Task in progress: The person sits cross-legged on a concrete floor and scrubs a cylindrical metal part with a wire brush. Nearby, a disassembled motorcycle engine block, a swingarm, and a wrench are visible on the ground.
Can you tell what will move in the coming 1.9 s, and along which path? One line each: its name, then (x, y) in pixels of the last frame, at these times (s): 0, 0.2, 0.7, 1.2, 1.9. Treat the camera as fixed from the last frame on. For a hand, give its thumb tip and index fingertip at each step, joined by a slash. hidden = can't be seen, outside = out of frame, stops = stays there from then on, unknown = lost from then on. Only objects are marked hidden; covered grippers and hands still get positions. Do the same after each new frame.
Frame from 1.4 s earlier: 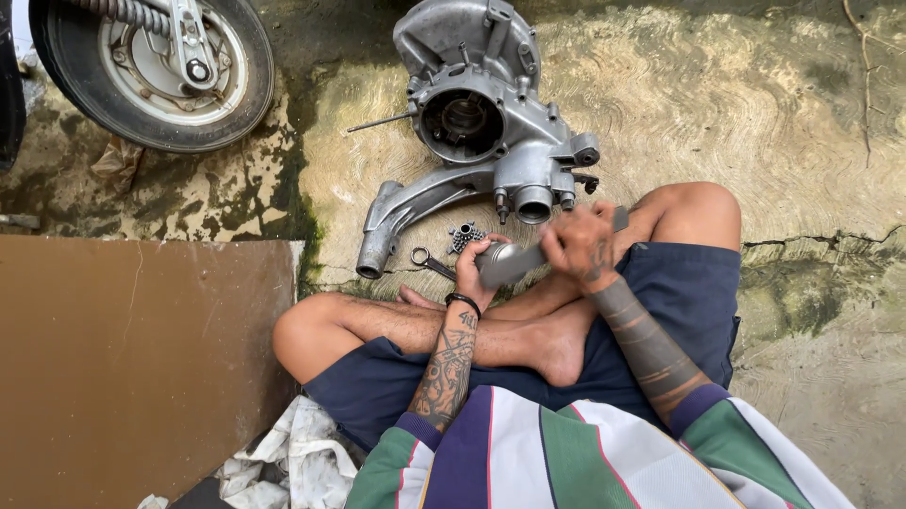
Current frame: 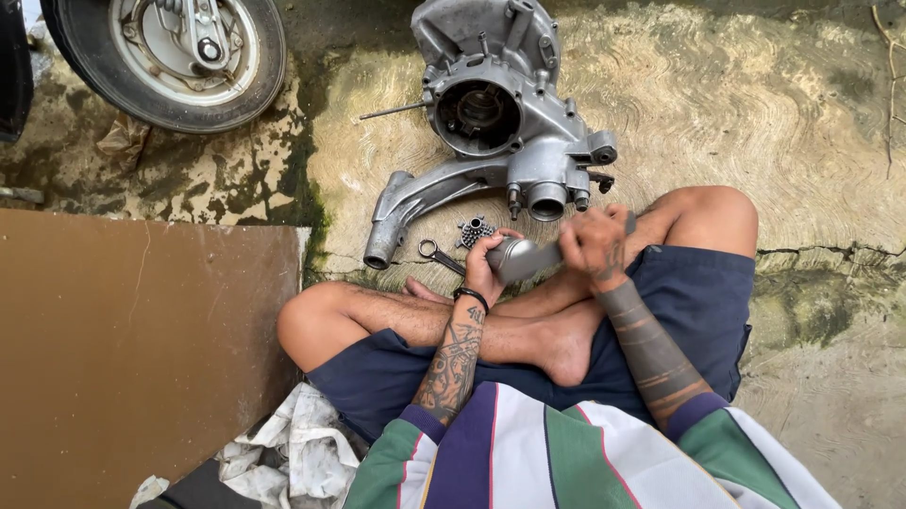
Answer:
long flat gray metal file: (566, 249) (560, 256) (577, 232) (563, 254) (567, 242)
right hand: (561, 222)/(572, 243) (547, 232)/(563, 248) (576, 206)/(585, 230) (551, 227)/(566, 249) (564, 214)/(574, 238)

